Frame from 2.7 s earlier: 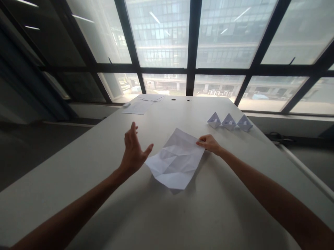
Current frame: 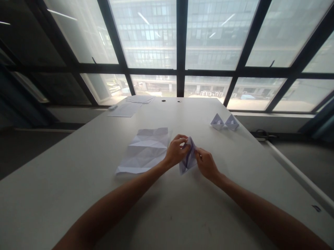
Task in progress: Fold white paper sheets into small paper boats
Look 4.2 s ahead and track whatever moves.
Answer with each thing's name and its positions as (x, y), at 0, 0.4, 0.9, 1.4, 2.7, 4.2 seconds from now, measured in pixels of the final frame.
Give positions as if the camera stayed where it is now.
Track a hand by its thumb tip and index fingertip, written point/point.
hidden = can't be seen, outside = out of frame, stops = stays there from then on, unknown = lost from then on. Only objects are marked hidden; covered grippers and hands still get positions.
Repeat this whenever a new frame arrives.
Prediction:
white paper boat: (188, 156) (192, 148) (193, 141) (192, 140) (146, 153) (142, 154)
left hand: (189, 144)/(190, 145) (179, 137)/(180, 137) (180, 137)/(176, 129) (177, 132)/(175, 124) (139, 156)/(144, 157) (160, 142)/(162, 137)
right hand: (195, 150)/(192, 155) (203, 142)/(202, 145) (209, 139)/(207, 137) (208, 141)/(206, 138) (153, 132)/(155, 132) (208, 125)/(210, 119)

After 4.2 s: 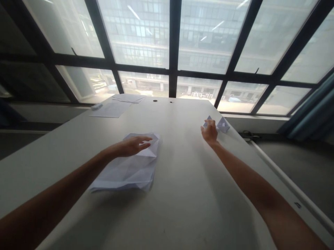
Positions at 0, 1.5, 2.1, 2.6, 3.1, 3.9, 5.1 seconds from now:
white paper boat: (208, 123) (186, 159) (187, 148) (196, 141) (196, 139) (189, 128) (137, 154)
left hand: (151, 147)/(153, 141) (184, 148)/(184, 148) (170, 135)/(168, 136) (184, 147)/(185, 140) (183, 146)/(185, 140) (175, 138)/(170, 123) (126, 179)/(122, 161)
right hand: (201, 128)/(203, 121) (194, 151)/(191, 156) (205, 141)/(204, 144) (212, 136)/(211, 139) (199, 144)/(199, 143) (206, 139)/(204, 139) (163, 131)/(164, 133)

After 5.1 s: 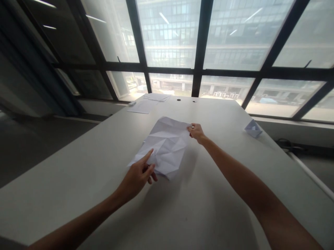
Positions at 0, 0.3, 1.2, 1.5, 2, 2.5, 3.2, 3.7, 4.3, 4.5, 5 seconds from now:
white paper boat: (164, 146) (159, 153) (150, 160) (150, 148) (132, 163) stops
white paper boat: (253, 129) (253, 129) (253, 129) (253, 129) (254, 128) (247, 129) (208, 148) (213, 154) (209, 146) (207, 143) (218, 133)
left hand: (157, 165)/(154, 150) (149, 167)/(150, 157) (180, 136)/(178, 138) (200, 137)/(198, 141) (190, 133)/(190, 137) (203, 134)/(202, 138) (207, 142)/(208, 145) (212, 148)/(217, 144) (202, 135)/(198, 143) (199, 133)/(197, 139) (207, 141)/(199, 130)
right hand: (187, 128)/(188, 130) (177, 133)/(176, 133) (157, 169)/(161, 157) (155, 178)/(160, 163) (257, 132)/(258, 129) (252, 135)/(250, 135) (215, 140)/(213, 140) (212, 146)/(212, 149) (226, 140)/(226, 142) (217, 145)/(217, 143) (230, 140)/(230, 146)

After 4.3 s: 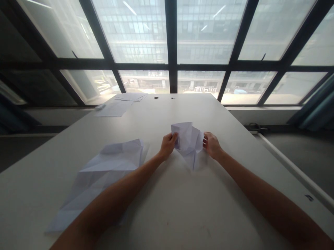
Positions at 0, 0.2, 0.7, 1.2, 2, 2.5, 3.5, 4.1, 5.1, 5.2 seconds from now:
white paper boat: (188, 142) (186, 139) (194, 128) (198, 132) (199, 142) (198, 143) (199, 152) (199, 168) (196, 154) (194, 154)
left hand: (179, 133)/(177, 141) (175, 131)/(175, 138) (184, 138)/(177, 128) (183, 142)/(180, 130) (186, 138)/(189, 132) (179, 133)/(182, 135) (191, 150)/(191, 146) (194, 167)/(197, 149) unknown
right hand: (203, 133)/(203, 135) (195, 140)/(195, 137) (206, 133)/(206, 138) (211, 131)/(212, 137) (213, 134)/(211, 137) (216, 132)/(215, 134) (222, 154)/(222, 143) (192, 146)/(192, 139) (203, 146)/(203, 138) (200, 153)/(198, 143)

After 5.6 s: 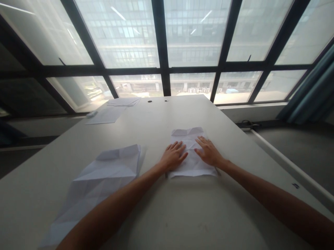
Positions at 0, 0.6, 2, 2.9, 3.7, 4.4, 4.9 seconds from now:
white paper boat: (191, 153) (188, 153) (186, 154) (188, 151) (184, 145) (190, 152) (185, 153)
left hand: (187, 154)/(186, 146) (186, 153)/(183, 144) (189, 159)/(187, 143) (182, 153)/(181, 144) (171, 135)/(168, 131) (186, 156)/(188, 146) (186, 154)/(188, 143)
right hand: (196, 151)/(195, 141) (191, 153)/(188, 144) (189, 149)/(187, 139) (192, 152)/(191, 143) (198, 138)/(202, 130) (198, 145)/(197, 135) (184, 154)/(182, 144)

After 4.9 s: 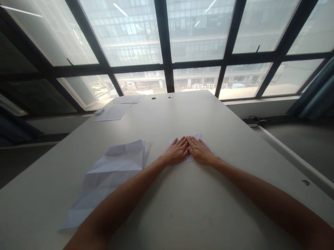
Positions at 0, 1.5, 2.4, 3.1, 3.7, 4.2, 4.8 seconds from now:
white paper boat: (189, 149) (196, 141) (194, 148) (198, 145) (195, 144) (183, 147) (192, 149)
left hand: (189, 149)/(191, 139) (179, 151)/(185, 156) (191, 151)/(190, 140) (187, 148)/(189, 139) (185, 147)/(187, 138) (173, 138)/(174, 128) (189, 150)/(189, 139)

